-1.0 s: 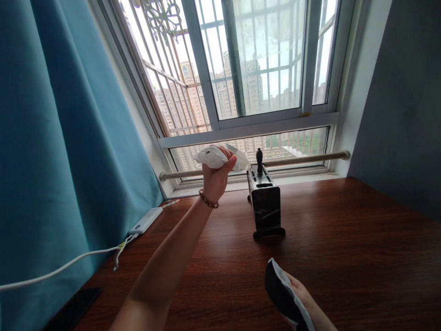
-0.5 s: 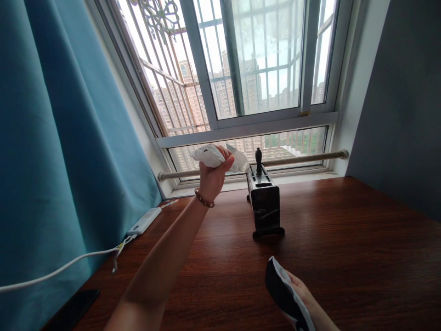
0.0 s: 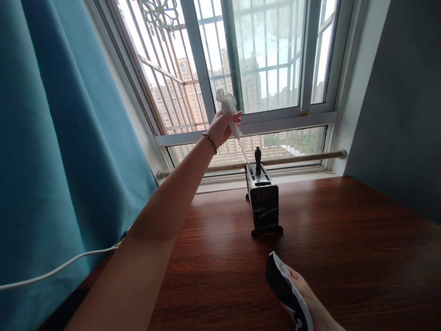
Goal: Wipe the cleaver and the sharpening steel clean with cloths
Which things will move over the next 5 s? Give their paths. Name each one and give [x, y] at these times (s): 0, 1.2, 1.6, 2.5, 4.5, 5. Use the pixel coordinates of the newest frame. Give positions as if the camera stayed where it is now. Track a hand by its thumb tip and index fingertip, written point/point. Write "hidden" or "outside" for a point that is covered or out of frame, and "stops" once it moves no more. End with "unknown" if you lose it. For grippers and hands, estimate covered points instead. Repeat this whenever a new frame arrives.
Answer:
white-handled cleaver: [234, 124] [252, 160] stops
black-handled sharpening steel: [258, 164] [258, 164] [258, 164] [258, 164] [260, 141] [278, 177]
black and white cloth: [285, 288] [291, 282] [291, 282] [290, 173] [259, 132] [275, 171]
left hand: [242, 115]/[235, 113] [257, 150]/[258, 151] [257, 154]/[258, 157] [231, 239]/[230, 242] [227, 236]/[230, 244] [236, 246]/[239, 245]
right hand: [278, 270]/[273, 271] [284, 263]/[279, 262] [285, 262]/[280, 262] [296, 162]/[291, 168] [253, 129]/[258, 129] unknown

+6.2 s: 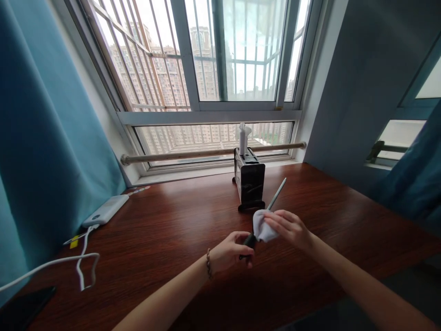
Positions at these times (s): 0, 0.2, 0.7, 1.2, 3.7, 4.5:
black-handled sharpening steel: [265, 217] [264, 216] [257, 208] [262, 211] [267, 227] [265, 228]
black and white cloth: [265, 225] [266, 223] [270, 218] [270, 215] [294, 201] [293, 202]
left hand: [254, 255]/[256, 248] [252, 257]/[254, 249] [251, 251]/[254, 243] [256, 252]/[259, 242] [256, 244]/[259, 250] [255, 245]/[253, 249]

